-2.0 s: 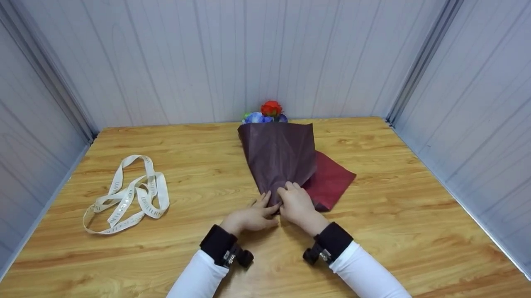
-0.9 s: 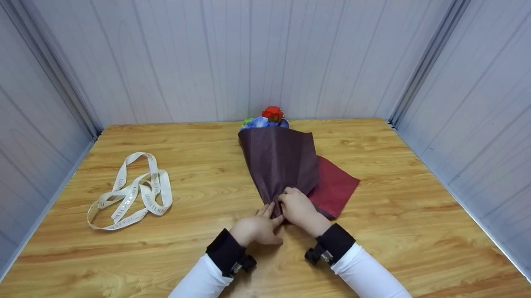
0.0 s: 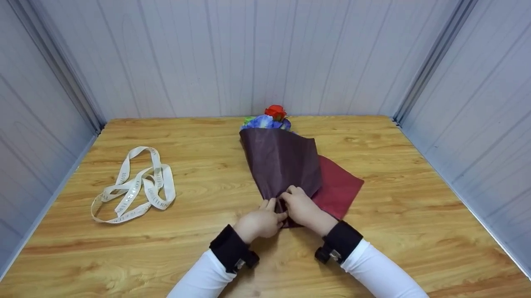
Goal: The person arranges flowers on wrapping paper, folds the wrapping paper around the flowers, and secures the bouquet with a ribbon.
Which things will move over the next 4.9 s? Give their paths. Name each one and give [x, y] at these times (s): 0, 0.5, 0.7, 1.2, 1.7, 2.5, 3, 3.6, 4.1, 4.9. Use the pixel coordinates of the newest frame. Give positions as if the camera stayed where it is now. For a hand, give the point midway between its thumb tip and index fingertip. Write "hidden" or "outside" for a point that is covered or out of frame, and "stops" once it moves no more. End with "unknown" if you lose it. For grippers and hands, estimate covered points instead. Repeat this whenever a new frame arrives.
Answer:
flower bouquet in maroon wrapping paper: [284, 166] [283, 166] [283, 166] [284, 167] [283, 172] [283, 172] [283, 172] [284, 172] [284, 172] [286, 177]
left hand: [284, 218] [285, 224] [285, 225] [287, 228] [291, 232] [293, 234] [290, 233] [292, 233] [292, 233] [292, 241]
right hand: [281, 200] [276, 196] [275, 193] [272, 185] [273, 192] [267, 179] [275, 194] [312, 189] [321, 181] unknown

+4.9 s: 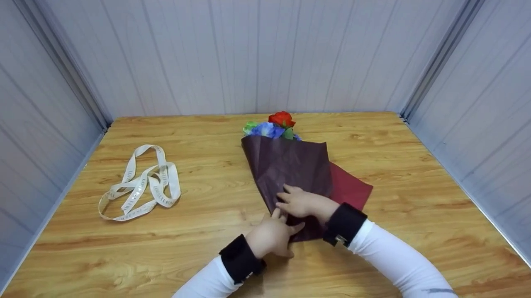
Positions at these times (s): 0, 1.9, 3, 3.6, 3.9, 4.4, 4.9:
flower bouquet in maroon wrapping paper: [290, 175] [292, 188] stops

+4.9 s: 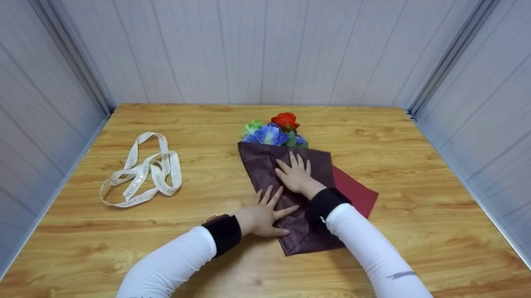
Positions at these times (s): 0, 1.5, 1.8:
left hand: [292, 217] [258, 162] [252, 158]
right hand: [272, 165] [265, 172] [264, 173]

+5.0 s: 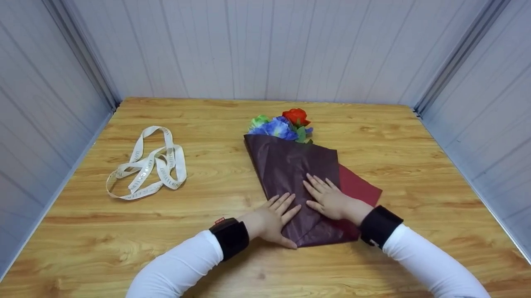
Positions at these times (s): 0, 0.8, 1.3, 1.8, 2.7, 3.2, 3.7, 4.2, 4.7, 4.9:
flower bouquet in maroon wrapping paper: [297, 177] [290, 161] [290, 160] [289, 159] [291, 160] [291, 160] [291, 159] [289, 158] [280, 158] [280, 159]
left hand: [296, 223] [289, 203] [290, 202] unknown
right hand: [300, 192] [291, 191] [328, 171] [315, 173] [303, 209] [308, 209] [329, 194] [336, 163] [297, 149] [288, 151]

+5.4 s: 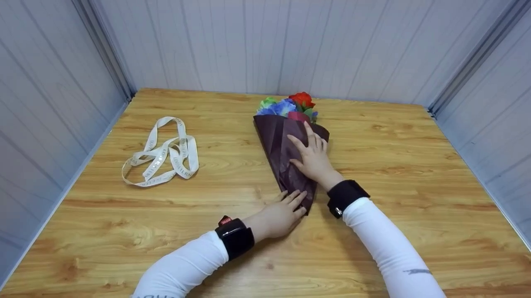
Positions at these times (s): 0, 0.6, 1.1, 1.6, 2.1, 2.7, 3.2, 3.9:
left hand: [301, 212] [297, 202] [302, 188] [306, 195] [304, 194] [300, 194] [301, 200] unknown

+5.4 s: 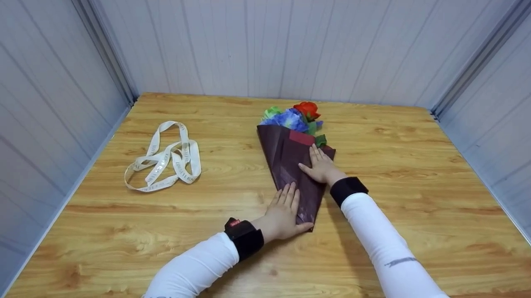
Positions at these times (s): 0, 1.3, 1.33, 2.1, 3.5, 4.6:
right hand: [302, 154] [320, 160] [320, 159] [326, 154] [312, 181] [305, 171]

